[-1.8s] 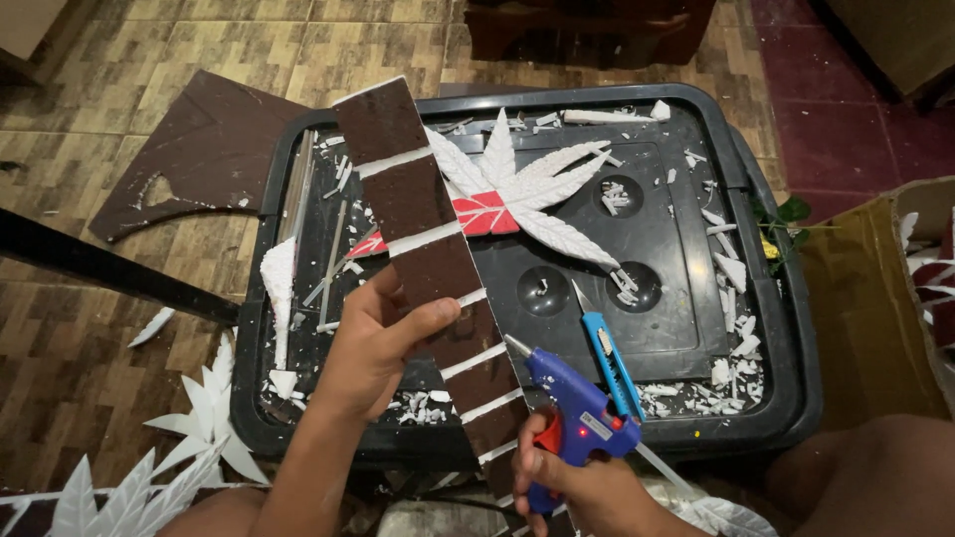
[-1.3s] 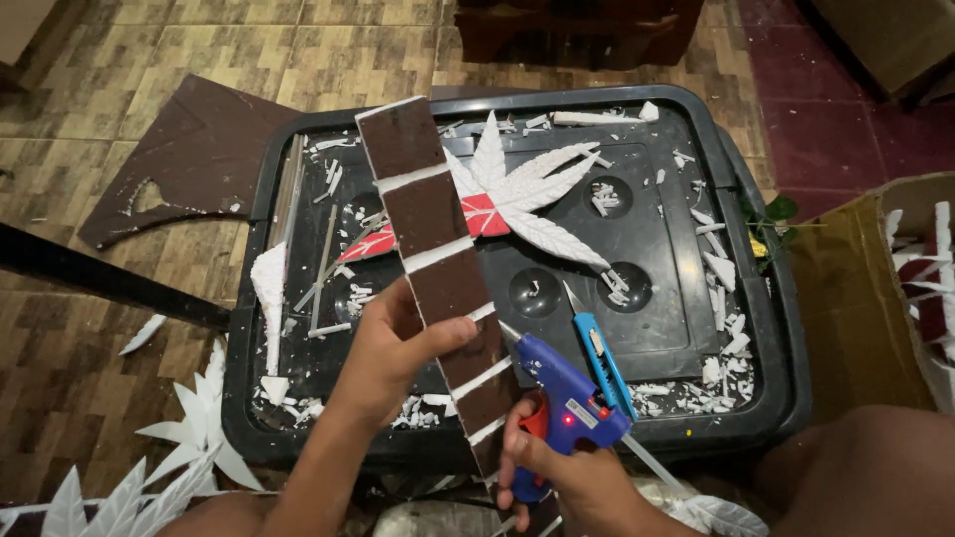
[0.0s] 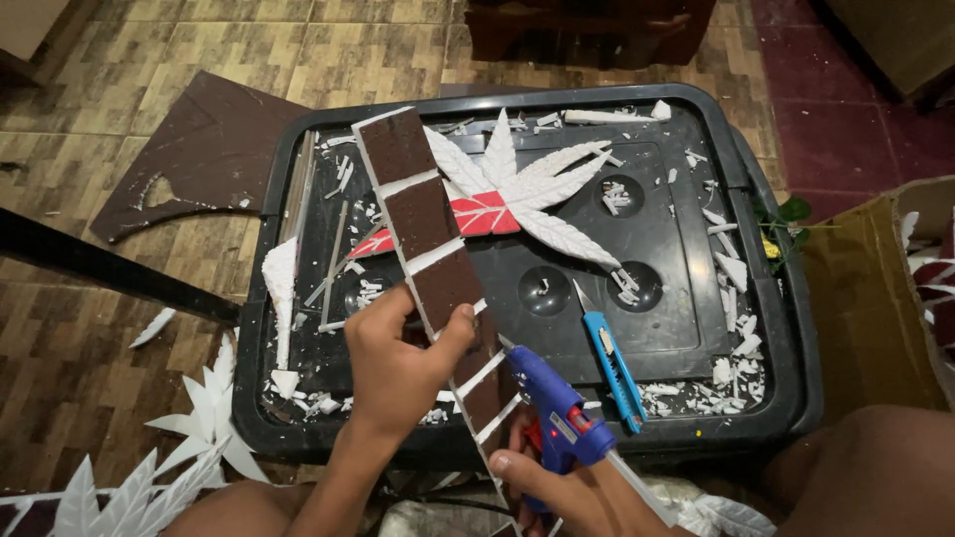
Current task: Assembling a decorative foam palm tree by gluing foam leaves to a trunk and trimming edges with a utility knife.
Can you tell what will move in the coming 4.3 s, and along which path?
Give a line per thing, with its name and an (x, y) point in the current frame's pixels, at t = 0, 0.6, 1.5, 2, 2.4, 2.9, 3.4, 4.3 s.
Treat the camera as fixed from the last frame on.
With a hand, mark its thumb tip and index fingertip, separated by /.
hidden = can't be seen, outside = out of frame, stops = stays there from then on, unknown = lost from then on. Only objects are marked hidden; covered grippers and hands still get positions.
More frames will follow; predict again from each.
brown foam trunk strip with white stripes: (454, 310) (446, 310) (452, 306) (461, 307) (466, 315) (442, 313) (297, 272) (417, 315)
blue hot glue gun: (558, 403) (578, 407) (562, 420) (559, 437) (548, 418) (556, 411) (580, 388) (514, 377)
left hand: (463, 317)/(454, 308) (446, 307)/(440, 297) (459, 311)/(451, 307) (464, 314)/(462, 298) (471, 326)/(472, 305) (435, 313)/(439, 294) (241, 215)/(235, 213) (400, 281)/(387, 250)
right hand: (501, 466)/(514, 464) (521, 458)/(529, 451) (506, 477)/(519, 465) (523, 477)/(509, 454) (526, 439)/(517, 488) (536, 424)/(524, 491) (572, 440)/(530, 406) (528, 404)/(515, 402)

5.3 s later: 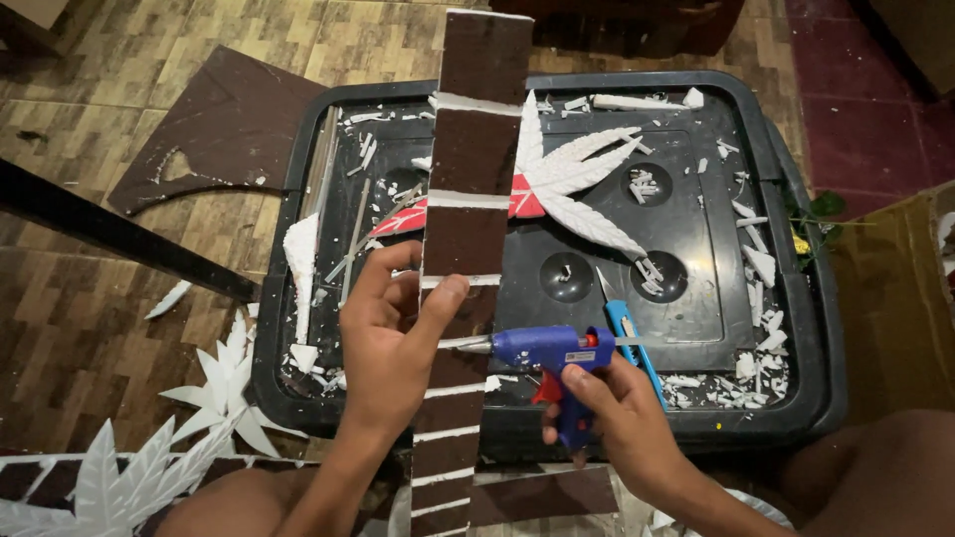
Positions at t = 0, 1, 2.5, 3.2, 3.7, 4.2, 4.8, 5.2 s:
brown foam trunk strip with white stripes: (461, 283) (466, 282) (446, 279) (423, 275) (451, 282) (436, 263) (457, 282) (456, 275)
blue hot glue gun: (555, 351) (560, 348) (561, 351) (595, 355) (562, 366) (527, 420) (505, 415) (511, 405)
left hand: (457, 292)/(438, 253) (458, 296)/(436, 255) (431, 289)/(409, 254) (406, 280)/(378, 246) (438, 287)/(423, 255) (425, 263)/(408, 212) (447, 277)/(445, 238) (438, 270)/(440, 236)
right hand: (571, 372)/(556, 377) (576, 367)/(561, 373) (577, 372)/(561, 376) (609, 376)/(584, 372) (582, 408)/(564, 355) (548, 449)/(543, 394) (538, 449)/(522, 394) (544, 444)/(527, 388)

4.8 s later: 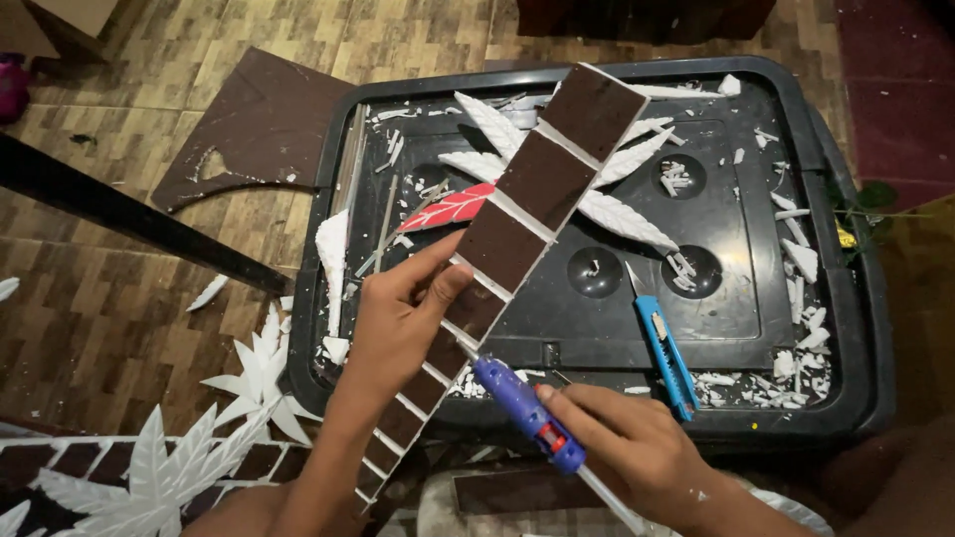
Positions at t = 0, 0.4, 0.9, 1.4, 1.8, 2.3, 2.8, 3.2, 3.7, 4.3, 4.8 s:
brown foam trunk strip with white stripes: (480, 280) (483, 274) (444, 245) (392, 245) (427, 264) (450, 277) (494, 311) stops
blue hot glue gun: (528, 413) (535, 403) (592, 386) (607, 384) (606, 394) (606, 383) (630, 338) (590, 341) (597, 348) (595, 353) (597, 356)
left hand: (470, 275)/(468, 236) (461, 268)/(463, 234) (390, 229)/(397, 217) (309, 221)/(342, 211) (344, 223)/(379, 222) (396, 235)/(420, 238) (564, 364)/(542, 324) (592, 382)/(591, 353) (602, 393)/(606, 390) (600, 397)/(596, 409) (597, 400)/(586, 419)
right hand: (562, 448)/(546, 393) (568, 444)/(551, 387) (607, 440)/(599, 375) (614, 415)/(596, 379) (619, 418)/(601, 399) (622, 409)/(611, 380) (642, 381)/(634, 333) (668, 369)/(661, 348) (675, 369)/(658, 358) (665, 362)/(646, 368) (663, 362)/(641, 364)

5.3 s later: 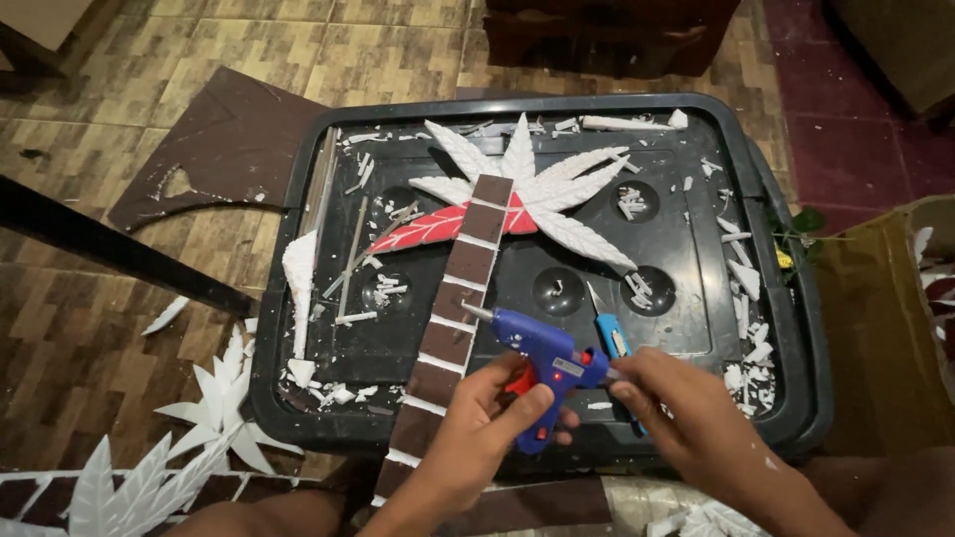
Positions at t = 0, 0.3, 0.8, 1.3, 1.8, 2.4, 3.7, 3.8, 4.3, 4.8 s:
brown foam trunk strip with white stripes: (451, 330) (451, 330) (451, 330) (451, 330) (451, 330) (451, 330) (398, 317) (403, 313) (144, 269) (328, 361)
blue hot glue gun: (551, 355) (556, 365) (548, 384) (554, 384) (543, 369) (550, 374) (590, 348) (591, 350) (593, 360) (605, 392)
left hand: (546, 395)/(560, 371) (554, 414)/(566, 379) (548, 431)/(561, 402) (549, 435)/(559, 407) (542, 417)/(551, 398) (551, 421)/(562, 412) (431, 311)/(380, 292) (429, 296)/(380, 263) (234, 277)/(72, 139) (354, 382)/(376, 320)
right hand: (618, 394)/(611, 376) (627, 407)/(634, 417) (621, 399)/(642, 425) (617, 394)/(596, 404) (614, 396)/(595, 389) (617, 391)/(594, 398) (609, 360)/(550, 355) (605, 364)/(551, 354) (603, 380)/(558, 356) (594, 398)/(577, 387)

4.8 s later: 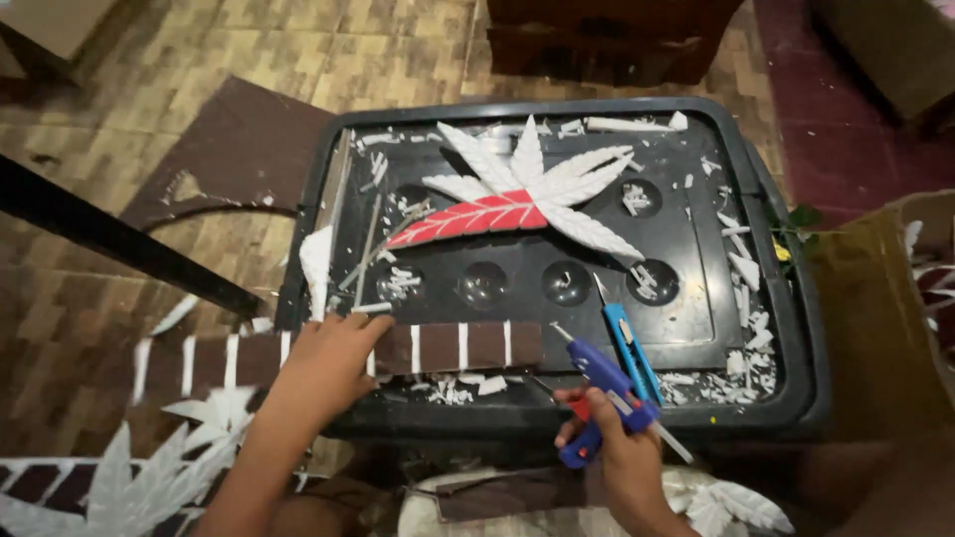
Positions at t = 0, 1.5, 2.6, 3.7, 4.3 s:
blue hot glue gun: (607, 388) (577, 356) (593, 383) (576, 367) (578, 365)
left hand: (359, 377)/(383, 317) (498, 378)/(487, 332) stops
right hand: (596, 393)/(579, 383) (578, 352)/(564, 379) (604, 375)/(573, 383) (581, 349)/(563, 379) (580, 346)/(568, 388)

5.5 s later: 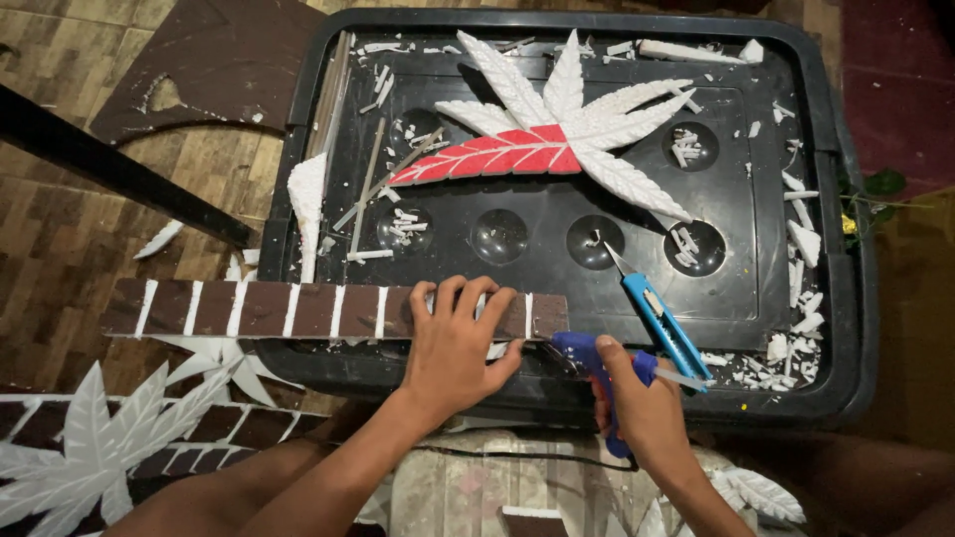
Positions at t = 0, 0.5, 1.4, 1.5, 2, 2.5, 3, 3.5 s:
blue hot glue gun: (603, 361) (612, 355) (607, 339) (607, 337) (619, 334) (391, 178) hidden (833, 472)
left hand: (516, 341)/(509, 291) (517, 342)/(510, 291) (518, 343)/(511, 292) (518, 343)/(511, 292) (447, 352)/(438, 325) (228, 526)/(249, 473) (222, 452)/(252, 450) outside/(336, 504)
right hand: (606, 340)/(598, 386) (626, 334)/(600, 369) (616, 316)/(597, 371) (616, 316)/(598, 370) (650, 307)/(603, 345) (502, 110)/(361, 224) unknown

